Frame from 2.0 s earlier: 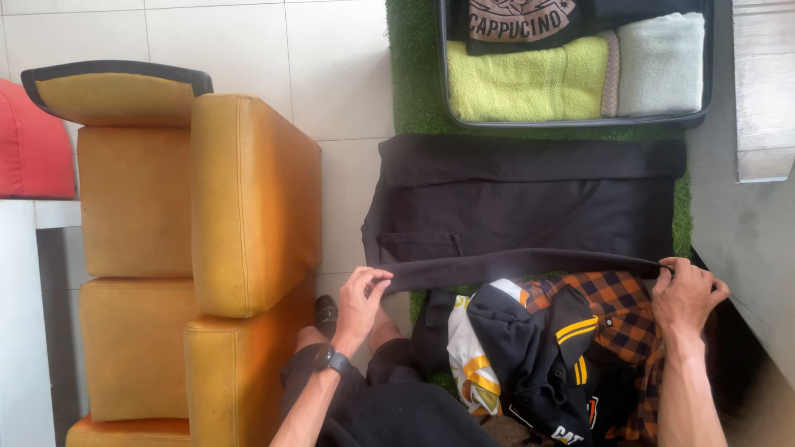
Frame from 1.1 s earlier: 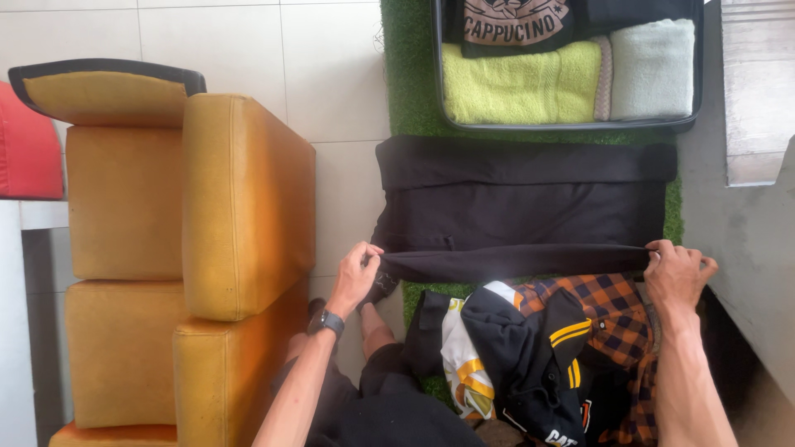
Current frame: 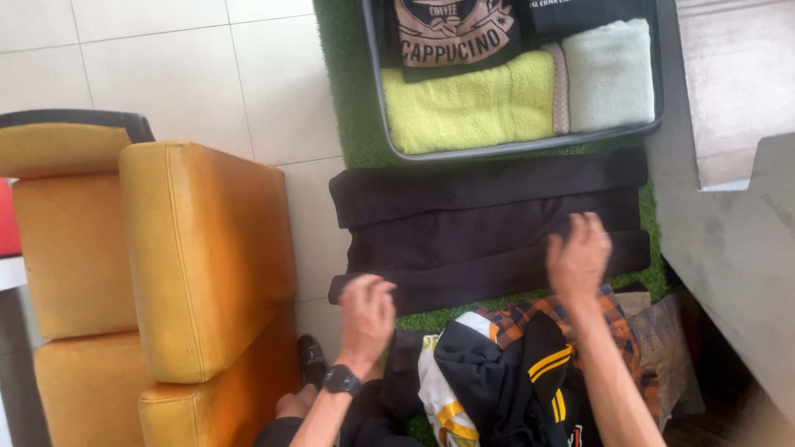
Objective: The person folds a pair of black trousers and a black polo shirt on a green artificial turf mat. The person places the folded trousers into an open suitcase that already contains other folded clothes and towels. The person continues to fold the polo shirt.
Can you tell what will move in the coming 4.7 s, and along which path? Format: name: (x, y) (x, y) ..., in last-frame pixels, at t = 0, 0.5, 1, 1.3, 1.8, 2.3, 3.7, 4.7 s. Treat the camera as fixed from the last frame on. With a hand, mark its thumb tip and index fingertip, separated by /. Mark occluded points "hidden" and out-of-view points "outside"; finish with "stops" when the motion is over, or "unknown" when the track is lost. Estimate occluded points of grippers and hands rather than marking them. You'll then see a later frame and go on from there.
black trousers with small white lettering: (491, 231) (498, 224) (494, 215) (496, 215) (504, 220) (506, 221) (477, 222) (468, 226)
left hand: (386, 297)/(386, 286) (441, 297)/(473, 280) (440, 291)/(469, 275) (441, 290)/(470, 274) (439, 291)/(451, 264) (355, 269)/(364, 269) (363, 280)/(353, 272) (324, 289)/(325, 285)
right hand: (555, 237)/(578, 216) (491, 271)/(522, 236) (593, 224)/(638, 206) (598, 223)/(640, 210) (472, 243)/(502, 219) (396, 283)/(418, 252) (351, 336)/(354, 306) (602, 254)/(616, 263)

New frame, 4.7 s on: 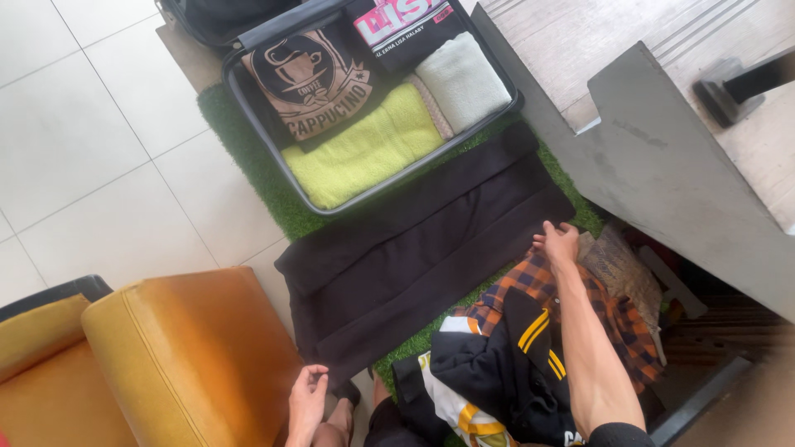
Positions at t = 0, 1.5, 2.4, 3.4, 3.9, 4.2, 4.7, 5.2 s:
black trousers with small white lettering: (422, 255) (454, 243) (459, 233) stops
left hand: (325, 376)/(325, 371) (512, 150)/(501, 129) (519, 131)/(521, 108) (523, 185)/(539, 154) (538, 204)/(563, 191) (539, 208)/(564, 192) (539, 244)/(564, 223) (538, 238)/(560, 221)
right hand: (546, 219)/(562, 220) (564, 219)/(580, 231) (578, 207)/(582, 220) (528, 192)/(562, 183) (512, 199)/(538, 193) (445, 228)/(469, 216) (467, 248)/(487, 236) (410, 271)/(434, 261)

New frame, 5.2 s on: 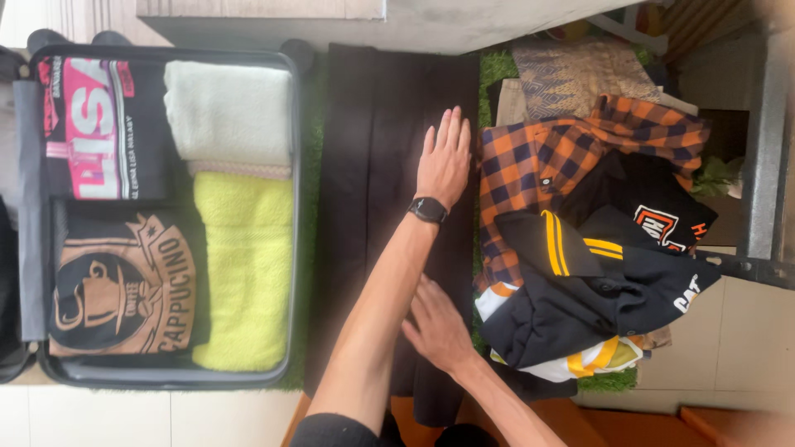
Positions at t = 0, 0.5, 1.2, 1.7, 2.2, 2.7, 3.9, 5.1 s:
left hand: (461, 150)/(461, 116) (426, 221)/(413, 209) (457, 277)/(441, 240) (459, 342)/(448, 299) (471, 359)/(469, 317) (467, 290)/(467, 257) (361, 204)/(342, 176) (367, 212)/(344, 190)
right hand: (401, 321)/(407, 289) (422, 353)/(430, 343) (413, 436)/(401, 395) (453, 339)/(449, 305) (416, 230)/(454, 192) (424, 198)/(455, 159) (337, 140)/(319, 109) (321, 185)/(308, 165)

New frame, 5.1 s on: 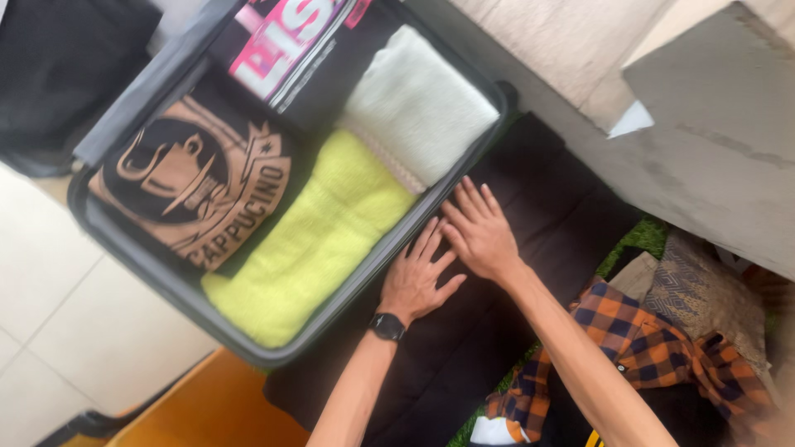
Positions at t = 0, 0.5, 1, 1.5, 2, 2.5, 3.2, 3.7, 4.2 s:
black trousers with small white lettering: (466, 310) (466, 310) (466, 310) (466, 310) (466, 310) (457, 305) (480, 281) (487, 279) (478, 307)
left hand: (464, 277)/(458, 242) (422, 303)/(403, 262) (342, 362)/(334, 333) (310, 412)/(283, 383) outside outside/(422, 446) outside outside outside
right hand: (446, 225)/(447, 200) (438, 226)/(442, 206) (439, 222)/(441, 193) (448, 226)/(453, 198) (447, 225)/(454, 194) (586, 260)/(574, 234) (636, 242)/(633, 229) (638, 235)/(635, 229) (628, 208)/(625, 205)

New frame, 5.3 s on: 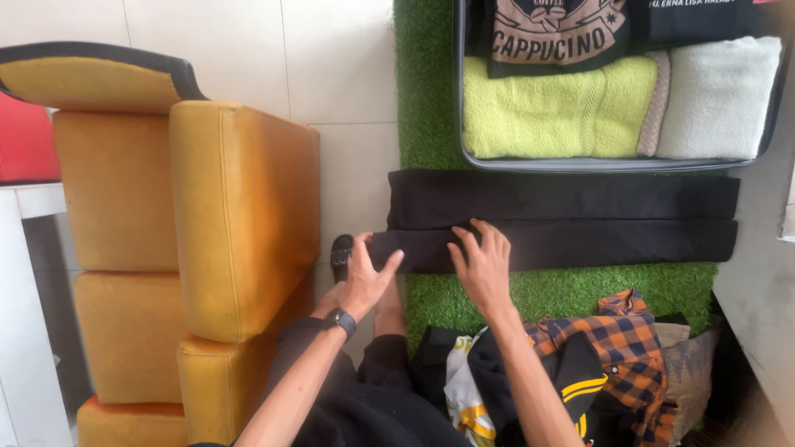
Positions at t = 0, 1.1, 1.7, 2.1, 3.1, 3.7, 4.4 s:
black trousers with small white lettering: (559, 221) (550, 230) (563, 226) (551, 215) (555, 215) (552, 208) (557, 201)
left hand: (398, 252)/(369, 234) (376, 244)/(372, 247) (424, 253)/(444, 235) (468, 228)/(471, 207) (471, 218)/(466, 212) (505, 231)/(526, 205) (504, 225)/(532, 207)
right hand: (451, 244)/(459, 226) (389, 280)/(404, 253) (441, 268)/(459, 245) (526, 223)/(533, 207) (529, 210)/(537, 206) (525, 230)/(555, 201) (651, 223)/(698, 203)

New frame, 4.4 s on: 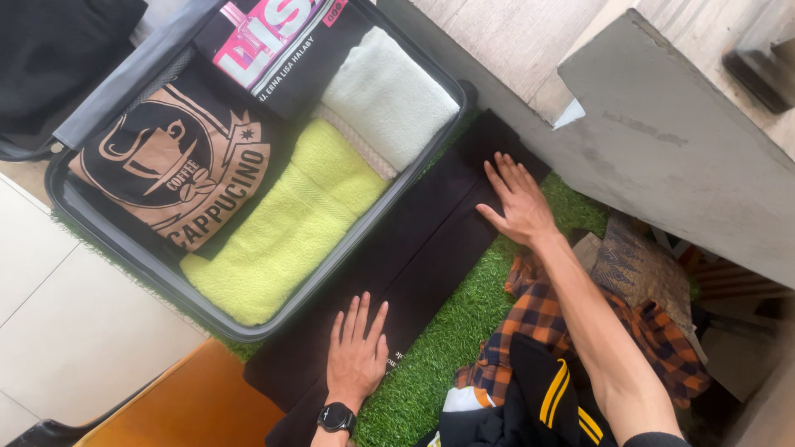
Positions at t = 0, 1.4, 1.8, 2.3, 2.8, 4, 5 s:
black trousers with small white lettering: (397, 273) (393, 305) (386, 294) (385, 290) (387, 290) (383, 283) (404, 264)
left hand: (383, 337)/(384, 303) (301, 395)/(289, 378) (259, 387)/(244, 376) (344, 372)/(323, 339) (336, 373)/(331, 346) (351, 347)/(350, 330) (384, 310)/(387, 281)
right hand: (477, 207)/(487, 161) (484, 177)/(473, 171) (472, 161)/(478, 148) (378, 278)/(377, 242) (417, 257)/(413, 223) (400, 288)/(390, 279) (461, 186)/(478, 137)

